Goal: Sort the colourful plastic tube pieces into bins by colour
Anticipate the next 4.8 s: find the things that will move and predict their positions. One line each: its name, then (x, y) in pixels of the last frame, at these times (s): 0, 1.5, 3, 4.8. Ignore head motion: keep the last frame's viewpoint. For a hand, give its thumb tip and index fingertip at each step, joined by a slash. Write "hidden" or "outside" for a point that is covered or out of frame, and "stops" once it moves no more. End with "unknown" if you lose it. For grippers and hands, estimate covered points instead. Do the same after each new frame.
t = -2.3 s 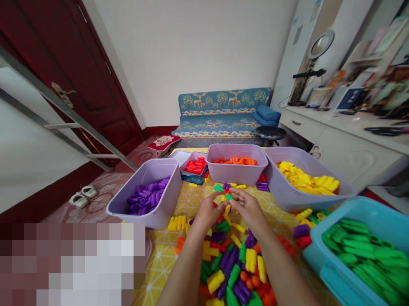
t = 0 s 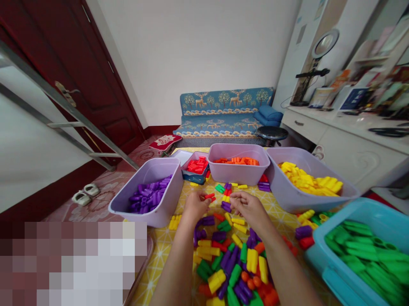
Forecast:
teal bin of green pieces: (367, 254) (367, 254) (367, 254) outside
pile of mixed-colour tube pieces: (231, 257) (230, 236) (235, 222) (227, 216)
left hand: (213, 198)/(209, 197) (249, 280)/(233, 224) (220, 214)/(217, 203) (318, 234)/(331, 222)
right hand: (230, 199)/(230, 198) (238, 193)/(237, 194) (252, 237)/(262, 218) outside/(364, 296)

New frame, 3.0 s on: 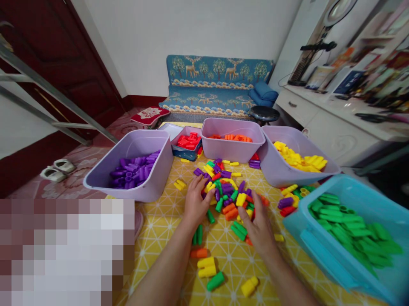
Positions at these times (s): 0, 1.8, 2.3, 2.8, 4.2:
teal bin of green pieces: (353, 234) (382, 247) (376, 245) (370, 243) (361, 230)
pile of mixed-colour tube pieces: (226, 196) (218, 190) (218, 190) (218, 190) (223, 193)
left hand: (213, 189)/(210, 179) (302, 204)/(315, 194) (324, 212)/(322, 209) (266, 215)/(265, 211) (232, 209)/(220, 184)
right hand: (243, 208)/(253, 192) (340, 267)/(327, 248) unknown

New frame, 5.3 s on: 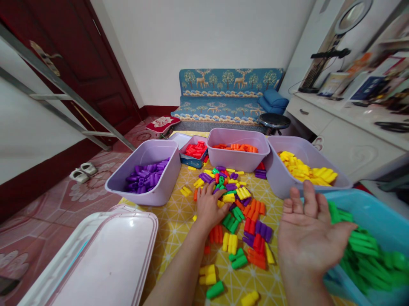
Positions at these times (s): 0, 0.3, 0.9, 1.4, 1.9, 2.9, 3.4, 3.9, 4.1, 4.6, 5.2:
pile of mixed-colour tube pieces: (230, 207) (231, 208) (229, 206) (222, 207) (222, 203) (230, 207) stops
yellow tube piece: (250, 298) (250, 298) (244, 278) (242, 279) (238, 280) stops
yellow tube piece: hidden hidden hidden hidden hidden hidden hidden (236, 202) (235, 198) (252, 175) hidden
left hand: (230, 204)/(227, 192) (231, 203)/(226, 191) (230, 199)/(226, 189) (208, 184)/(218, 183) (203, 186)/(200, 179) (217, 186)/(218, 188) (230, 205)/(228, 190) (228, 206)/(230, 197) (221, 199)/(229, 193) (224, 198)/(226, 194) (223, 199)/(224, 200)
right hand: (349, 227)/(322, 188) (275, 220)/(276, 203) (238, 235)/(247, 211) outside/(194, 292) (234, 201)/(229, 200) (264, 175)/(260, 171) (236, 203)/(236, 197) (240, 205)/(231, 195) (238, 202)/(232, 193) (251, 179)/(253, 172) (261, 174)/(261, 168)

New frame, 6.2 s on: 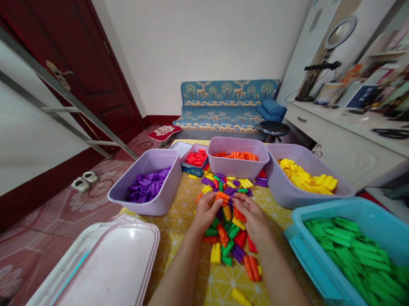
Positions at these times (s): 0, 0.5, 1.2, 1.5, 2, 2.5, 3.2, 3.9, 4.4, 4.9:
orange tube piece: (222, 197) (213, 191) hidden hidden hidden hidden hidden hidden hidden hidden
orange tube cluster: (240, 216) (235, 222) (226, 203) (226, 202) (234, 151) hidden hidden hidden hidden hidden
yellow tube cluster: hidden hidden hidden hidden hidden (227, 211) (224, 205) (258, 173) hidden hidden
left hand: (224, 199)/(226, 199) (210, 192)/(212, 186) (223, 199)/(224, 191) (216, 196)/(219, 192) (218, 197)/(220, 195) (229, 215)/(229, 206) (222, 199)/(222, 200) (214, 195)/(217, 195) (222, 204)/(221, 194) (223, 210)/(226, 194)
right hand: (235, 200)/(235, 195) (227, 224)/(224, 215) (224, 203)/(226, 196) (229, 200)/(230, 199) (244, 171)/(246, 164) (239, 201)/(238, 197) (225, 209)/(223, 204) (260, 184)/(257, 179) (232, 189)/(240, 176) (228, 208)/(223, 196)

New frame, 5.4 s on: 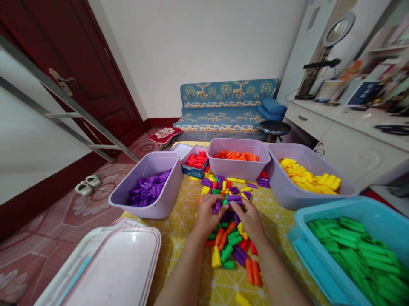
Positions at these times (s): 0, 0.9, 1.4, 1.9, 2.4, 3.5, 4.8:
purple tube piece: (217, 206) (174, 176) hidden hidden hidden hidden hidden
yellow tube cluster: hidden hidden hidden hidden (225, 197) (312, 168) hidden
left hand: (227, 206)/(225, 201) (174, 182)/(179, 179) (162, 176)/(175, 176) (215, 213)/(225, 198) (224, 199)/(226, 194) (205, 189)/(219, 189) (221, 196)/(223, 195)
right hand: (233, 202)/(229, 198) (229, 204)/(226, 205) (229, 204)/(226, 204) (228, 205)/(225, 204) (229, 202)/(231, 192) (246, 190)/(241, 186) (235, 210)/(232, 206)

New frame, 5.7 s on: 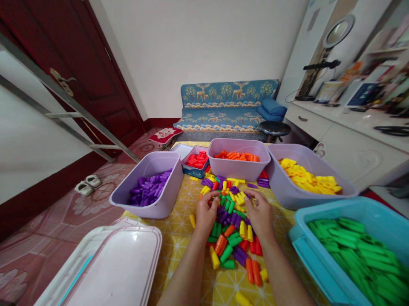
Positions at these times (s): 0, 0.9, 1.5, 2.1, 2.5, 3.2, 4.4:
yellow tube piece: (240, 198) (259, 198) (259, 198) (259, 198) (259, 198) (259, 198) hidden
yellow tube cluster: hidden (224, 198) (228, 201) (309, 163) hidden hidden hidden
orange tube cluster: hidden hidden hidden hidden hidden (220, 199) (250, 138)
left hand: (218, 198)/(220, 195) (224, 206)/(226, 193) (224, 199)/(222, 195) (213, 194)/(214, 193) (214, 198)/(217, 197) (224, 204)/(220, 193) unknown
right hand: (248, 197)/(245, 192) (229, 206)/(226, 198) (230, 204)/(227, 198) (274, 188)/(273, 181) (243, 201)/(240, 197) (228, 210)/(225, 198) (253, 177)/(253, 169)

